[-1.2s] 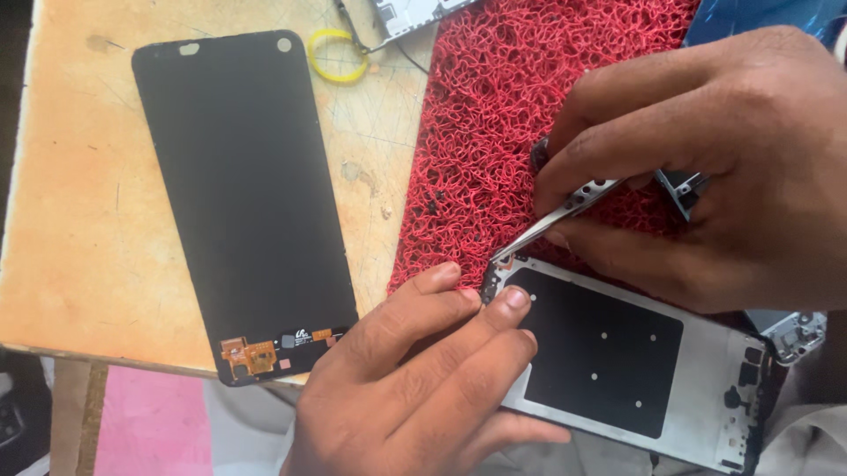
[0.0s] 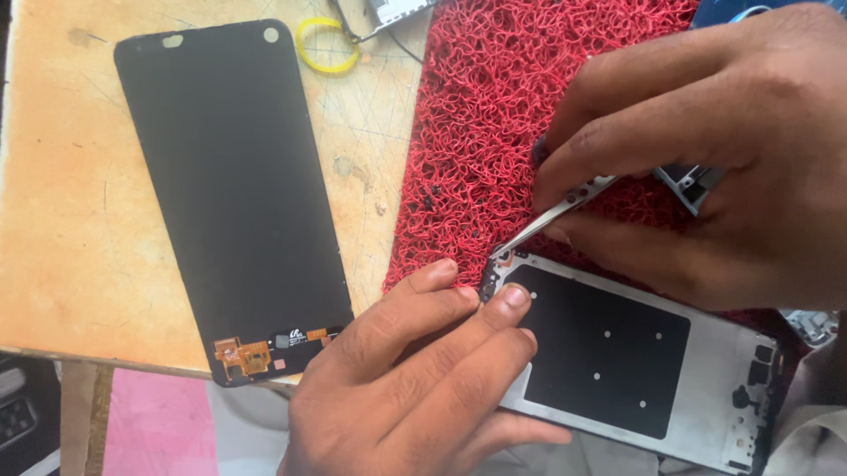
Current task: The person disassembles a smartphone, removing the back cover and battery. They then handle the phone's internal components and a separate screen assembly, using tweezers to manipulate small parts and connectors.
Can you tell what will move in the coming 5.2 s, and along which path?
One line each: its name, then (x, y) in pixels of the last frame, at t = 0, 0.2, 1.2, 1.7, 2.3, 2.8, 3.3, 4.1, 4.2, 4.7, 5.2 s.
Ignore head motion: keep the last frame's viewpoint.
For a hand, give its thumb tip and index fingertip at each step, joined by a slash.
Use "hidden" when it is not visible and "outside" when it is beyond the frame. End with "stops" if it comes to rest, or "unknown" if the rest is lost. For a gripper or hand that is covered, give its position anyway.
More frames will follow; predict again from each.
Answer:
metal tweezers: (564, 206) (562, 207) (562, 207) (515, 313) (408, 382) (673, 85) (676, 46) outside outside (742, 14) (711, 39)
silver phone frame with black pad: (627, 364) (627, 363) (625, 364) (576, 439) (513, 438) hidden outside outside outside outside outside
left hand: (557, 443)/(516, 337) (553, 437)/(513, 336) (552, 442)/(513, 335) outside/(451, 409) (447, 447)/(407, 421) unknown
right hand: (565, 233)/(556, 203) (566, 236)/(555, 202) (563, 238)/(553, 207) (515, 349)/(498, 316) (419, 418)/(406, 386) (633, 171)/(603, 113) (651, 142)/(614, 70) (789, 34)/outside (759, 59)/(724, 4) (729, 77)/(703, 10) (713, 84)/(688, 27)

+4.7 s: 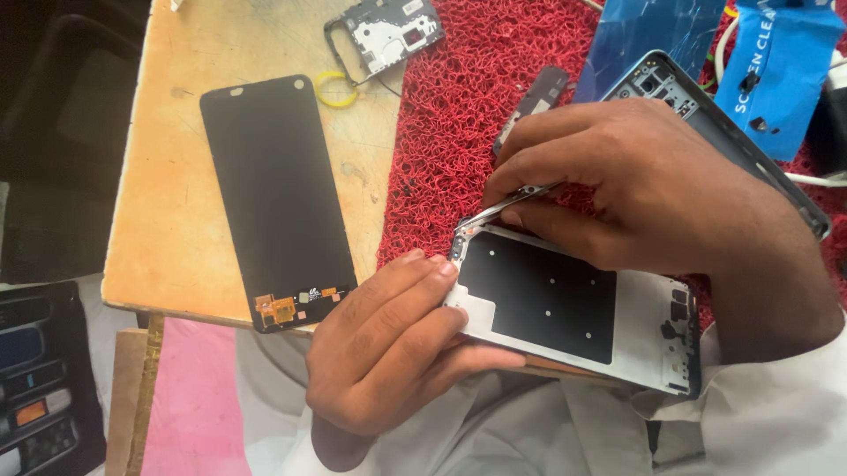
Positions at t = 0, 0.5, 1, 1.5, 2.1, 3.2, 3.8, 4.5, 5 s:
metal tweezers: (513, 198) (507, 206) (501, 223) (495, 238) (506, 247) (471, 243) (467, 243) (513, 336) (499, 264)
silver phone frame with black pad: (569, 308) (574, 305) (539, 293) (487, 274) (483, 281) (471, 275) (467, 276) (486, 241) (476, 268)
left hand: (523, 353)/(453, 311) (526, 346)/(453, 308) (523, 338)/(451, 304) (501, 316)/(453, 293) (494, 312)/(447, 290) (482, 301)/(444, 280) (476, 306)/(441, 284) (460, 303)/(441, 295) (456, 299)/(441, 299)
right hand: (516, 224)/(496, 197) (512, 226)/(496, 201) (511, 243)/(512, 217) (495, 249)/(498, 223) (492, 254)/(498, 224) (486, 244)/(490, 215) (483, 244)/(482, 215) (506, 326)/(479, 253) (533, 292)/(494, 220)

